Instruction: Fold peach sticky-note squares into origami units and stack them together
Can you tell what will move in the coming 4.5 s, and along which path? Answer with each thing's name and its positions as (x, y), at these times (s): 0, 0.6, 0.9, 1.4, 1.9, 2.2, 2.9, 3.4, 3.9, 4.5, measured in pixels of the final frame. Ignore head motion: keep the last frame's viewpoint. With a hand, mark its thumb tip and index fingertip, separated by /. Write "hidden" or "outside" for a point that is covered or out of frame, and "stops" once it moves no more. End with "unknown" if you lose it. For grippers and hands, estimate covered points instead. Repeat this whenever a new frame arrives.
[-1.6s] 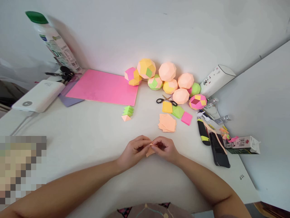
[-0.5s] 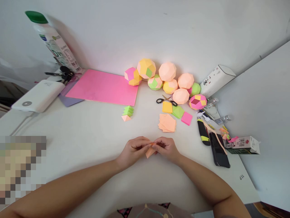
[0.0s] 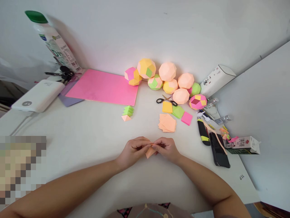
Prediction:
peach sticky-note square: (150, 151) (150, 152) (150, 151) (151, 151) (151, 153) (151, 153) (152, 145) stops
left hand: (150, 145)/(155, 146) (150, 146)/(150, 151) (151, 146)/(151, 150) (150, 146)/(145, 152) (151, 147)/(146, 152) (150, 148)/(145, 152) (149, 142)/(146, 146) (149, 143)/(149, 142) (150, 146)/(150, 141) (150, 145)/(152, 142)
right hand: (153, 147)/(153, 148) (153, 147)/(154, 149) (153, 147)/(152, 150) (154, 147)/(155, 150) (153, 149)/(156, 152) (152, 149)/(157, 153) (154, 149)/(153, 145) (154, 147)/(157, 151) (156, 144)/(153, 139) (154, 144)/(152, 142)

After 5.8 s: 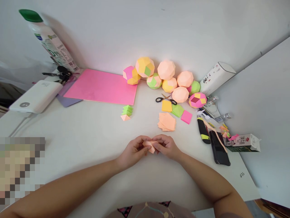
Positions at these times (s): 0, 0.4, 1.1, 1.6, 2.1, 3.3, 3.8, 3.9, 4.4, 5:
left hand: (151, 146)/(151, 141) (150, 146)/(151, 141) (150, 146)/(152, 140) (151, 146)/(152, 141) (151, 146)/(152, 142) (150, 144)/(152, 146) (150, 145)/(153, 147) (150, 145)/(153, 147) (150, 146)/(154, 149) (150, 146)/(151, 150)
right hand: (155, 145)/(152, 141) (154, 145)/(152, 141) (155, 145)/(152, 142) (155, 145)/(152, 142) (154, 145)/(152, 143) (153, 145)/(153, 145) (153, 145)/(152, 146) (153, 146)/(153, 146) (153, 147)/(153, 148) (153, 148)/(154, 149)

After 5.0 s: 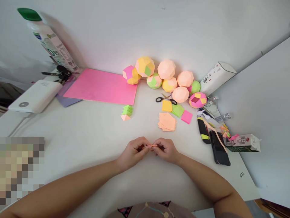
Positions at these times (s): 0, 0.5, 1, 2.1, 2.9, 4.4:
left hand: (150, 146)/(151, 150) (151, 147)/(148, 152) (151, 145)/(146, 151) (147, 140)/(146, 149) (147, 141)/(146, 149) (149, 141)/(150, 140)

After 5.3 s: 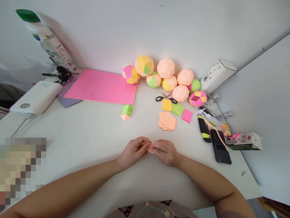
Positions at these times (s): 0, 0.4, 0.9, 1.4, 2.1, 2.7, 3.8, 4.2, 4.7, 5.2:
left hand: (151, 143)/(150, 146) (149, 144)/(153, 142) (149, 147)/(155, 141) (150, 147)/(153, 139) (149, 141)/(151, 142) (150, 143)/(152, 142) (146, 146)/(154, 137) (149, 147)/(154, 141) (151, 146)/(149, 152) (151, 145)/(149, 151)
right hand: (153, 150)/(148, 151) (154, 148)/(150, 149) (154, 144)/(154, 145) (155, 142)/(154, 141) (153, 146)/(155, 146) (155, 146)/(155, 149) (153, 143)/(154, 146) (154, 142)/(156, 145) (154, 143)/(157, 147) (153, 147)/(154, 148)

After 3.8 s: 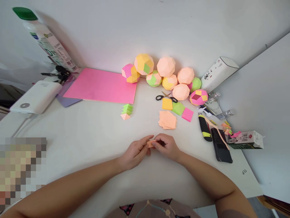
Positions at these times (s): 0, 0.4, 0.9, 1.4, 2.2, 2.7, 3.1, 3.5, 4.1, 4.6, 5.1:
peach sticky-note square: (151, 144) (153, 142) (153, 143) (153, 142) (153, 142) (153, 141) (154, 139) (153, 142) (152, 140) (151, 138) (154, 142)
left hand: (147, 145)/(154, 136) (149, 146)/(155, 140) (152, 145)/(150, 151) (152, 144)/(149, 150) (152, 144)/(146, 151) (151, 141)/(147, 150) (151, 141)/(152, 148) (150, 139)/(155, 140) (151, 142)/(155, 145) (151, 142)/(155, 136) (153, 145)/(159, 141)
right hand: (153, 142)/(155, 145) (155, 141)/(156, 144) (155, 142)/(158, 146) (153, 147)/(155, 147) (157, 148)/(158, 148) (157, 146)/(159, 146) (157, 143)/(159, 141) (157, 144)/(155, 146) (156, 143)/(153, 144) (156, 142)/(157, 139) (153, 146)/(154, 147)

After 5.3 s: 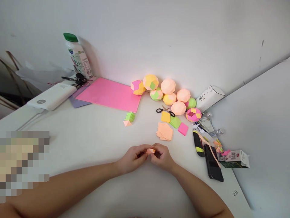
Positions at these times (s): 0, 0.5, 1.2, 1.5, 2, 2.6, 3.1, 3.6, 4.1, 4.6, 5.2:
left hand: (150, 152)/(155, 151) (147, 152)/(152, 148) (144, 154)/(152, 147) (143, 155)/(152, 146) (144, 150)/(150, 144) (148, 148)/(151, 148) (147, 152)/(153, 151) (147, 149)/(151, 144) (146, 151)/(151, 145) (147, 152)/(152, 147) (146, 153)/(153, 147)
right hand: (151, 156)/(151, 156) (153, 156)/(153, 157) (153, 159)/(150, 148) (152, 158)/(148, 151) (152, 156)/(153, 156) (152, 154)/(149, 156) (151, 155)/(148, 157) (151, 152)/(149, 153) (152, 151)/(154, 148) (150, 155)/(152, 156) (153, 155)/(151, 155)

